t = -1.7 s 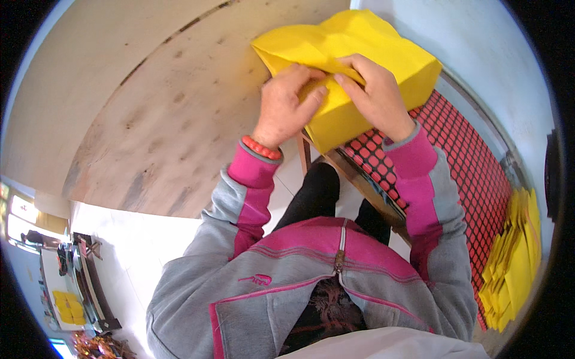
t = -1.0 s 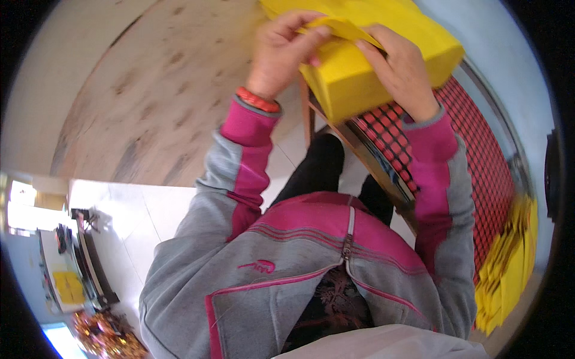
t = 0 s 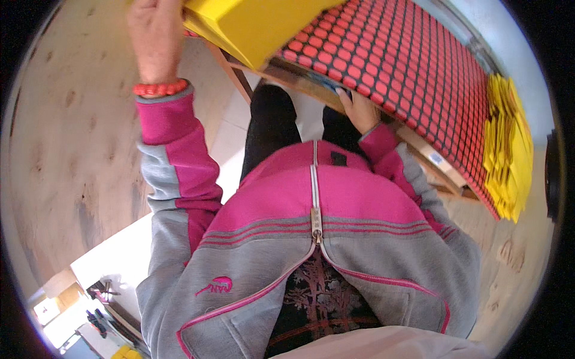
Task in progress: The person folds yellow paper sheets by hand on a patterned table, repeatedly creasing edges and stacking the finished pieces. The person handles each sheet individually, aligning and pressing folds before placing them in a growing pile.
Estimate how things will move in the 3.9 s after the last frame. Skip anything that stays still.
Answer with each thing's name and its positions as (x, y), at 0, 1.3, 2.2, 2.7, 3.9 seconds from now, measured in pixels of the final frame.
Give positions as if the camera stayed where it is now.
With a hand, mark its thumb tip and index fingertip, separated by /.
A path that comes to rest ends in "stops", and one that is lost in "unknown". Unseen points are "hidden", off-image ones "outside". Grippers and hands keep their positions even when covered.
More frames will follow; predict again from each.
left hand: outside outside (186, 2)/outside outside outside
right hand: (339, 91)/(345, 82) (323, 129)/(325, 119) outside outside outside

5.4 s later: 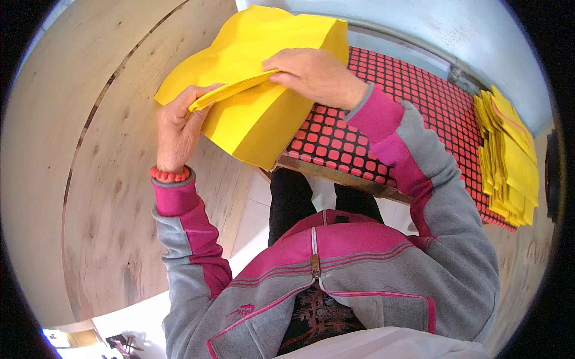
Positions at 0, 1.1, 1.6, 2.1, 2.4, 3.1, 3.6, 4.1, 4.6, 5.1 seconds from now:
yellow paper sheet: (252, 58) (378, 111) (392, 122) (393, 121) (393, 120) (384, 126) (388, 128) (394, 128) (400, 123) (400, 123)
left hand: (208, 103)/(216, 93) (422, 176)/(427, 171) (437, 175)/(441, 166) (434, 177)/(444, 162) (436, 172)/(446, 157) (411, 106)/(413, 87) (408, 122)/(408, 91) (409, 120)/(417, 102) (413, 144)/(417, 113) (414, 153)/(417, 116)
right hand: (274, 79)/(270, 69) (424, 74)/(416, 70) (421, 87)/(415, 88) (419, 73)/(415, 77) (418, 73)/(417, 76) (412, 73)/(415, 77) (420, 91)/(418, 92) (427, 101)/(426, 103) (432, 139)/(439, 133) (436, 97)/(432, 103)

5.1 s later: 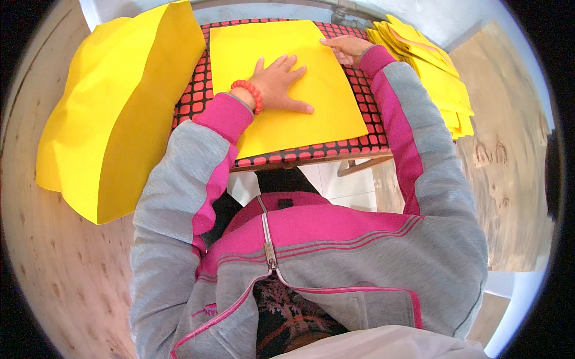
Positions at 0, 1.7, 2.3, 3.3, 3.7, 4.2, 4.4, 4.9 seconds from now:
yellow paper sheet: (283, 83) (289, 80) (295, 83) (302, 85) (306, 85) (304, 86) (308, 84) (308, 90)
left hand: (307, 109)/(300, 68) (303, 95)/(296, 66) (307, 102)/(298, 71) (296, 94)/(292, 65) (290, 92)/(283, 70) (291, 96)/(285, 72) (290, 95)/(285, 72) (302, 109)/(300, 84)
right hand: (320, 41)/(316, 49) (330, 53)/(330, 53) (346, 74)/(347, 79) (324, 47)/(327, 40) (340, 40)/(338, 47) (331, 50)/(337, 46) (344, 46)/(343, 57) (353, 75)/(354, 67)

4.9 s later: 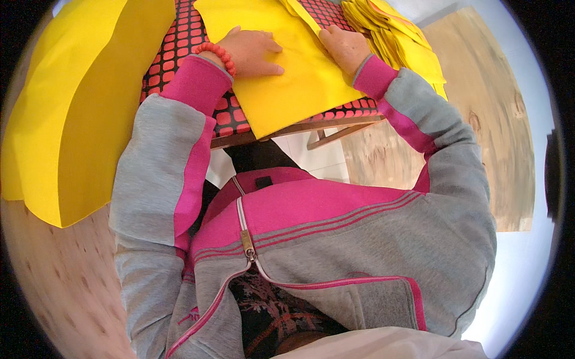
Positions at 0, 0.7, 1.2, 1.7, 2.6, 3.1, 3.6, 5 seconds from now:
yellow paper sheet: (283, 58) (283, 56) (289, 55) (292, 48) (249, 77) (282, 62) (284, 72) (296, 101)
left hand: (279, 76)/(275, 52) (276, 71)/(271, 47) (275, 67)/(266, 46) (271, 63)/(262, 43) (302, 109)/(303, 75) (280, 86)/(279, 75) (283, 94)/(294, 79) (264, 114)/(289, 101)
right hand: (329, 43)/(330, 36) (312, 11)/(309, 18) (308, 16)/(310, 11) (308, 11)/(308, 13) (309, 52)/(303, 48) (325, 66)/(318, 59) (318, 81)/(305, 77) (336, 88)/(329, 78)

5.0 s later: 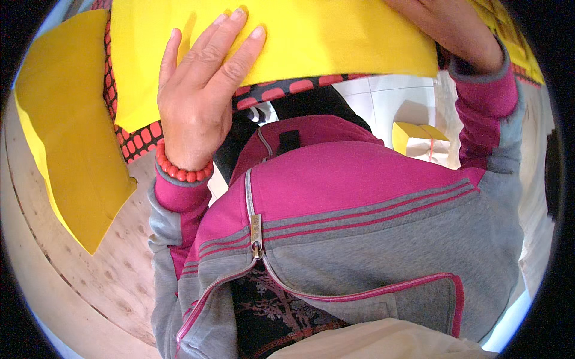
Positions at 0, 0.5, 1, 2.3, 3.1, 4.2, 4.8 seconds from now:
yellow paper sheet: (274, 27) (251, 35) (236, 47) outside (192, 4) outside outside
left hand: (224, 65)/(261, 31) (233, 81)/(242, 56) (217, 89)/(230, 60) (218, 24)/outside (210, 33)/outside (212, 39)/outside (219, 35)/outside

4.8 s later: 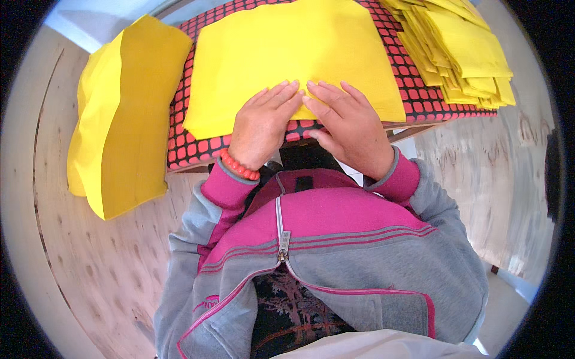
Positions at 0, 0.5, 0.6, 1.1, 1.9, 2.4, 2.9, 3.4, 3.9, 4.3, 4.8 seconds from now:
yellow paper sheet: (292, 61) (275, 65) (276, 63) (284, 60) (293, 52) (289, 59) (293, 61) (278, 63) (272, 64) (280, 64) (290, 60)
left hand: (287, 113)/(301, 92) (260, 107)/(274, 84) (234, 112)/(250, 88) (202, 107)/(206, 102) (202, 71)/(199, 70) (202, 82)/(189, 65) (200, 86)/(187, 70) (195, 93)/(183, 79) (332, 106)/(320, 63) (325, 111)/(310, 67) (311, 111)/(309, 71)
right hand: (317, 134)/(310, 100) (325, 100)/(315, 87) (331, 97)/(320, 85) (388, 80)/(379, 67) (382, 46)/(384, 44) (377, 48)/(380, 25) (380, 60)/(387, 35) (377, 56)/(382, 39) (380, 56)/(383, 42) (384, 55)/(388, 43) (289, 116)/(289, 74)

